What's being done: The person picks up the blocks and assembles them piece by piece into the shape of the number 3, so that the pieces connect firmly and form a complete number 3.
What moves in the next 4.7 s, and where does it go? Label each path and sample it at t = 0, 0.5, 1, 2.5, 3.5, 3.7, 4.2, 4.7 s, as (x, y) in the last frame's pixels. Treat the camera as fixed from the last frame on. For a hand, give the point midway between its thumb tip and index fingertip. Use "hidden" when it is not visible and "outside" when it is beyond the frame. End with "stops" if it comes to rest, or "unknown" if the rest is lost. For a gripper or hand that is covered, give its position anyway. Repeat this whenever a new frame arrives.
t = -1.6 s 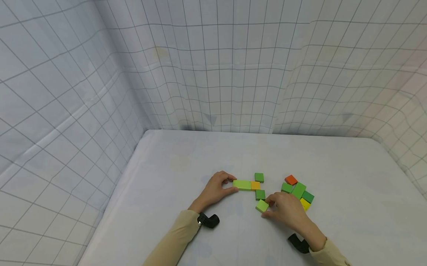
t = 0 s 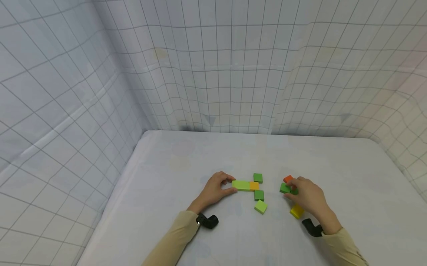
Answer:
green square block: (285, 188) (284, 189) (279, 200) (266, 227) (266, 228) (270, 230) (286, 237) (288, 239)
right hand: (279, 193) (279, 194) (275, 204) (261, 231) (263, 232) (268, 234) (282, 241) (293, 217)

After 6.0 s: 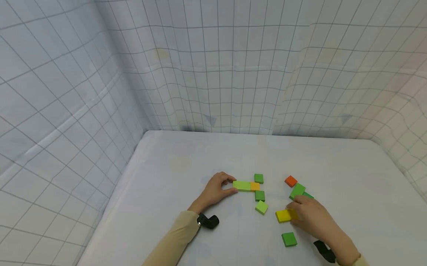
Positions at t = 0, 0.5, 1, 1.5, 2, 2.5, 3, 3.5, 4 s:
yellow rectangular block: (286, 216) (281, 217) (270, 220) (258, 225) (249, 225) (244, 216) (243, 213) stops
right hand: (282, 217) (281, 220) (270, 222) (259, 228) (250, 228) (244, 219) (243, 216) stops

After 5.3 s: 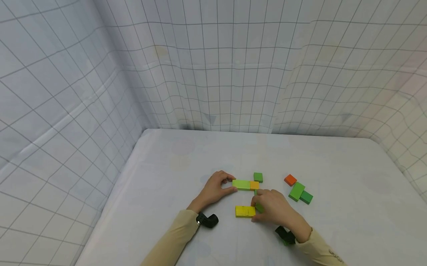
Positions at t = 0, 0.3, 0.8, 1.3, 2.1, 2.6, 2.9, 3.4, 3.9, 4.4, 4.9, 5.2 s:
green square block: (286, 242) (286, 242) (286, 242) (286, 242) (286, 242) (287, 236) (276, 237) (272, 237) (248, 241) (234, 235) (232, 230) (231, 230)
right hand: (245, 215) (245, 215) (246, 215) (247, 215) (282, 238) (278, 240) (268, 240) (265, 240) (243, 243) (230, 239) (228, 235) (228, 231)

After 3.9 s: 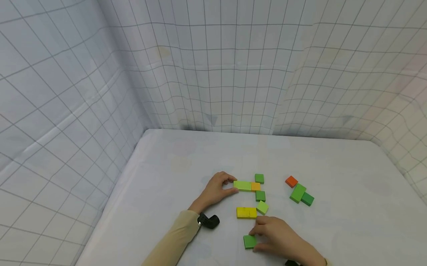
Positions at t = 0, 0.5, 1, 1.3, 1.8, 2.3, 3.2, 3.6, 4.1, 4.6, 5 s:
green square block: (250, 242) (236, 236) (233, 231) (233, 231) (233, 232) (233, 229) (229, 218) (229, 216) (229, 216) stops
right hand: (244, 244) (231, 240) (229, 236) (229, 232) (228, 230) (228, 229) (225, 220) (225, 219) stops

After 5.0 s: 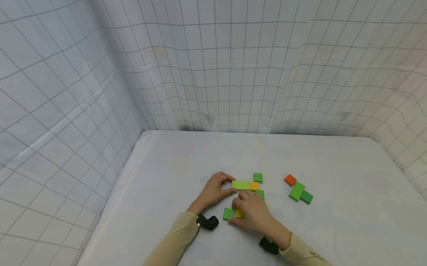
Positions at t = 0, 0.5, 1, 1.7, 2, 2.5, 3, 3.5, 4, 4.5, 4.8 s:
red-orange square block: (290, 180) (290, 180) (290, 180) (290, 180) (290, 180) (290, 180) (290, 180) (290, 180) (290, 179) (282, 178) (272, 172)
right hand: (224, 217) (224, 215) (225, 214) (226, 214) (226, 214) (226, 214) (226, 215) (238, 200) (282, 179) (277, 181) (268, 176)

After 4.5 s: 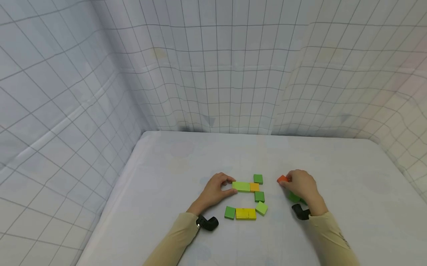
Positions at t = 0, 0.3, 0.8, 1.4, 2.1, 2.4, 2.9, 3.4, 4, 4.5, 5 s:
red-orange square block: (282, 180) (273, 174) (270, 173) (266, 173) (263, 176) stops
green rectangular block: (294, 197) (294, 197) (294, 197) (294, 197) (294, 197) (294, 197) (294, 197) (294, 197) (305, 200) (301, 195) (288, 177)
dark green square block: (307, 200) (307, 200) (307, 200) (307, 200) (307, 200) (307, 200) (307, 200) (307, 200) (307, 200) (307, 200) (297, 193)
left hand: (229, 186) (229, 187) (232, 191) (236, 197) (236, 197) (234, 194) unknown
right hand: (277, 183) (268, 177) (265, 173) (260, 175) (258, 176) (256, 175) (256, 175) (281, 168) (296, 193) (291, 190) (282, 175)

